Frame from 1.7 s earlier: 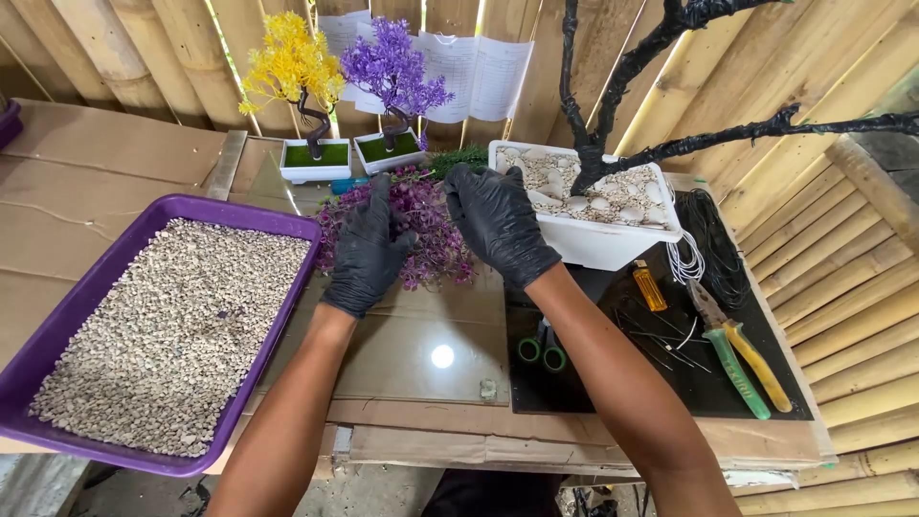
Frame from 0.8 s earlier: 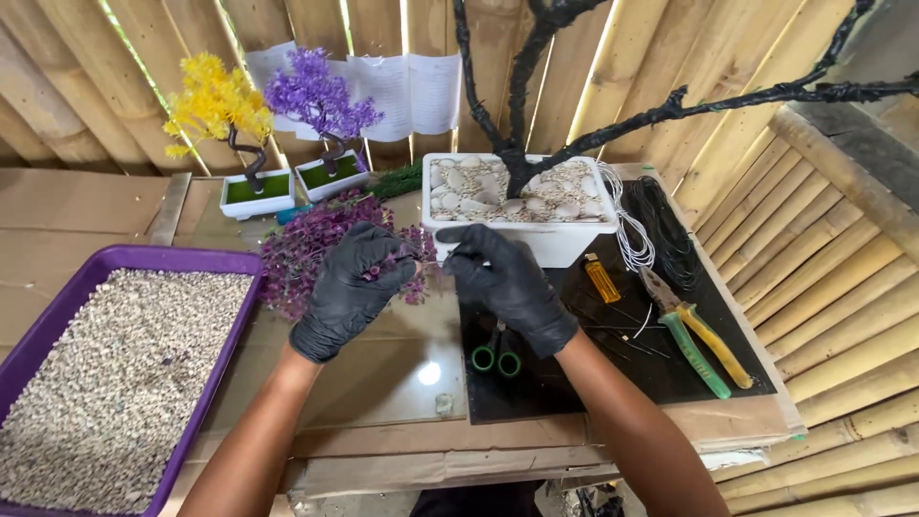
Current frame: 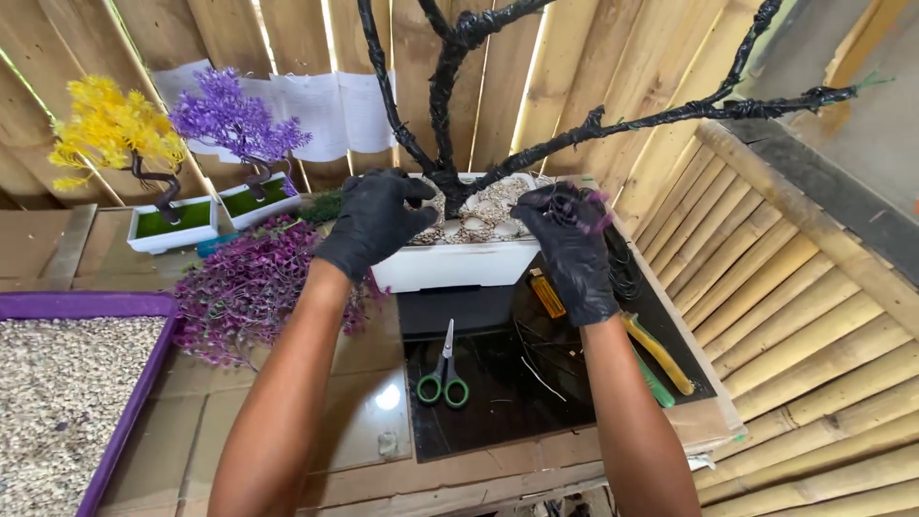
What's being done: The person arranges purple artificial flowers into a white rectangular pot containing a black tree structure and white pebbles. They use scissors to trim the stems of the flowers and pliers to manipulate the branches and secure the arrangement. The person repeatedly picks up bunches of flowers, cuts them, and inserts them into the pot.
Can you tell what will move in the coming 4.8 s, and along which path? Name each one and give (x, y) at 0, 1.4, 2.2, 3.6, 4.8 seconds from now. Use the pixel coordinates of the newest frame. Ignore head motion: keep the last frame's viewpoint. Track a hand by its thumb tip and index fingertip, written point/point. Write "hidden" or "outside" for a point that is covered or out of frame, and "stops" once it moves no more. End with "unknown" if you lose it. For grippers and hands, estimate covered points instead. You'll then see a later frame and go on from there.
purple flower sprig: (577, 210) (555, 211) (544, 209) (499, 213) (477, 208)
left hand: (435, 214)/(432, 197) (433, 196)/(435, 184) (427, 199)/(424, 184) (437, 216)/(432, 203) (443, 217)/(430, 204)
right hand: (523, 212)/(526, 193) (487, 210)/(508, 198) (480, 206)/(511, 198) (460, 211)/(476, 196) (455, 202)/(472, 197)

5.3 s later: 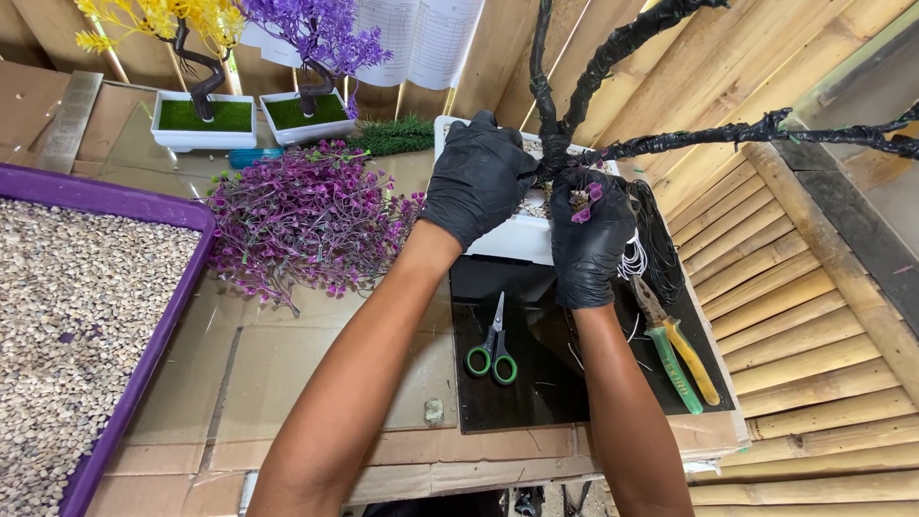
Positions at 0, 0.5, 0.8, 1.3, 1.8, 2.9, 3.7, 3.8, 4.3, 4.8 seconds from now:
purple flower sprig: (582, 194) (606, 200) (597, 195) (599, 192) (602, 190) (597, 190) (608, 186) (608, 186) (602, 187) (600, 189)
right hand: (552, 175)/(574, 169) (566, 187)/(589, 183) (562, 180)/(582, 177) (562, 186)/(580, 183) (562, 179)/(579, 175) (556, 184)/(582, 161) (581, 185)/(576, 163) (581, 185)/(577, 162) (574, 185)/(579, 160) (563, 189)/(576, 162)

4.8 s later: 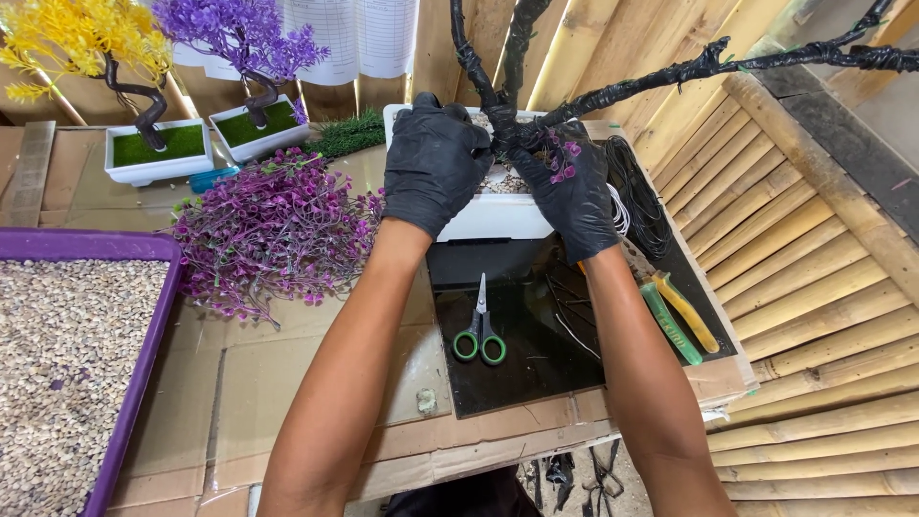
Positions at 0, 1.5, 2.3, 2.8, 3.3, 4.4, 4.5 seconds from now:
purple flower sprig: (559, 154) (558, 156) (522, 157) (536, 150) (544, 153) (548, 143) (549, 142)
left hand: (486, 156)/(485, 147) (487, 158)/(482, 149) (486, 156)/(486, 147) (489, 157)/(489, 147) (496, 155)/(492, 140) (405, 110)/(433, 92) (389, 148)/(399, 142)
right hand: (519, 160)/(528, 129) (612, 131)/(685, 102) (549, 167)/(536, 143) (523, 149)/(532, 126) (523, 149)/(524, 136) (555, 134)/(572, 114) (557, 137)/(572, 118)

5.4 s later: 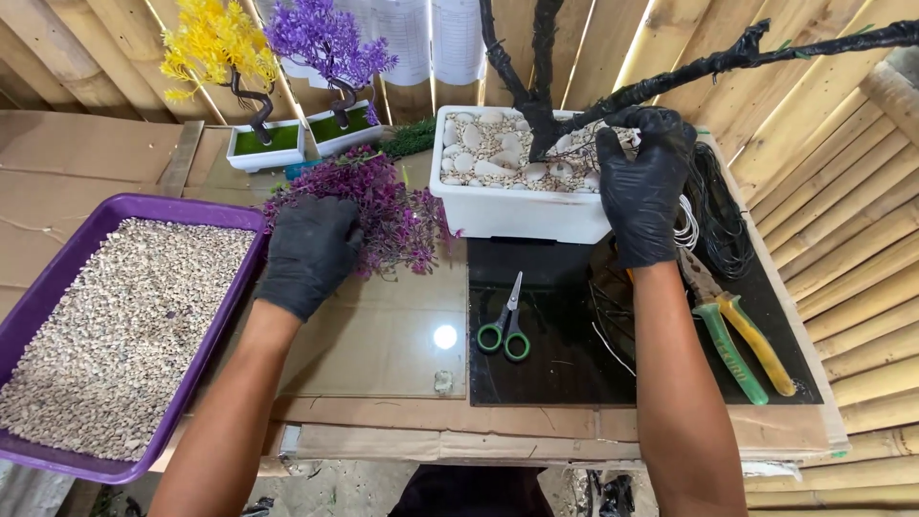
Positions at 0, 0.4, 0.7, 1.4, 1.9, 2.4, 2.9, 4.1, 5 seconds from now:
purple flower sprig: (582, 145) (581, 147) (585, 146) (592, 150) (582, 147) (587, 149) (589, 145) (599, 150) (644, 163)
purple flower sprig: hidden hidden hidden hidden hidden hidden hidden (323, 115) (415, 229)
pile of purple artificial flowers: (362, 215) (360, 217) (343, 220) (367, 243) stops
left hand: (363, 229)/(349, 210) (296, 198)/(293, 198) (184, 225)/(192, 226) (325, 300)/(305, 260) (300, 187)/(299, 164) (269, 149)/(270, 157) (317, 164)/(329, 157) (294, 69)/(305, 63) (415, 209)/(420, 201)
right hand: (605, 131)/(613, 119) (604, 130)/(611, 119) (610, 131)/(616, 128) (614, 135)/(617, 128) (599, 133)/(609, 122) (604, 137)/(610, 126) (605, 134)/(615, 122) (613, 136)/(616, 128) (486, 218)/(490, 177)

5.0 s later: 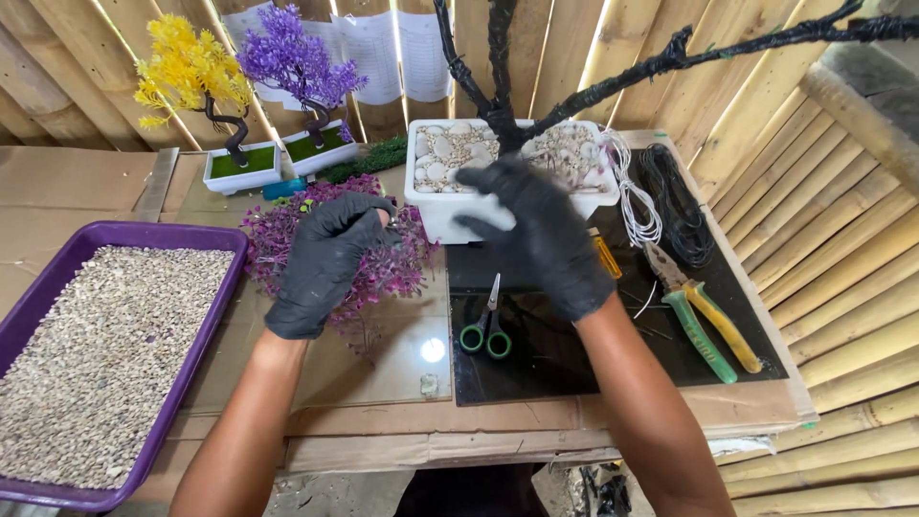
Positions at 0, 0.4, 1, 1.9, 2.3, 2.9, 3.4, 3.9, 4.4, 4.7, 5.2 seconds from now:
purple flower sprig: (391, 230) (456, 222) (491, 164) (508, 120) (532, 151) (501, 166) (513, 162) (521, 158) (526, 160) (525, 163) (534, 158)
left hand: (390, 210)/(394, 203) (306, 183)/(322, 184) (361, 215)/(349, 175) (462, 148)/(438, 96) (517, 182)/(507, 168) (487, 145)/(485, 133) (492, 142)/(491, 134) (495, 141)/(496, 137) (498, 141)/(501, 140) stops
right hand: (457, 214)/(457, 175) (468, 206)/(469, 201) (544, 143)/(560, 140) (523, 170)/(527, 161) (510, 186)/(516, 177) (566, 132)/(570, 119) (575, 135)/(577, 128) (584, 140)/(577, 132) (585, 140)/(583, 131) (584, 139)/(584, 130) (580, 141)/(579, 136)

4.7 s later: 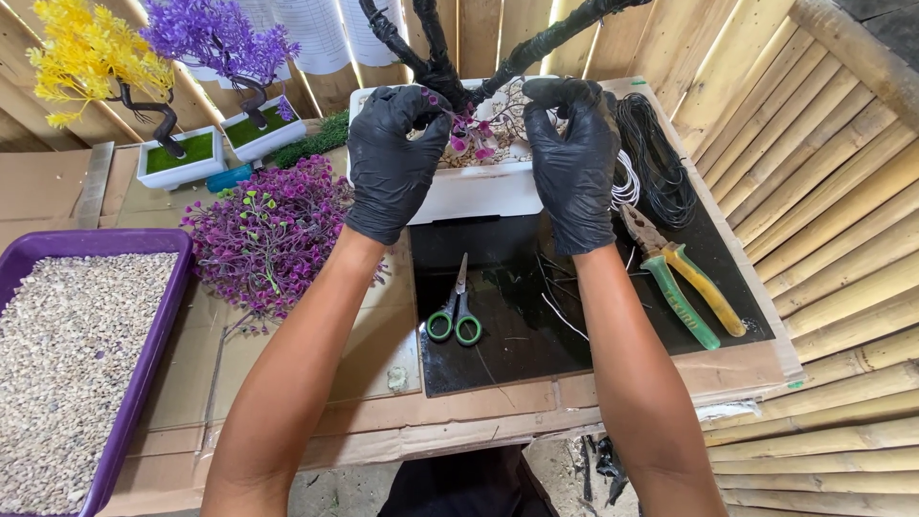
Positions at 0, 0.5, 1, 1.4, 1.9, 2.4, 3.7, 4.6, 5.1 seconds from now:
purple flower sprig: (556, 101) (556, 101) (556, 101) (556, 101) (556, 101) (556, 101) (548, 68) (566, 76) (535, 72)
purple flower sprig: (472, 132) (481, 126) (484, 125) (488, 144) (483, 165) (484, 164) (508, 155) (493, 162) (485, 174)
left hand: (440, 111)/(441, 109) (442, 111)/(447, 108) (448, 109)/(448, 109) (449, 121)/(453, 113) (433, 123)/(456, 103) (442, 128)/(459, 109) stops
right hand: (536, 100)/(533, 89) (531, 103)/(528, 96) (528, 107)/(525, 101) (509, 121)/(506, 112) (514, 151)/(474, 125) (488, 146)/(479, 126) (474, 108)/(475, 86) (478, 111)/(477, 91) (465, 112)/(471, 98)

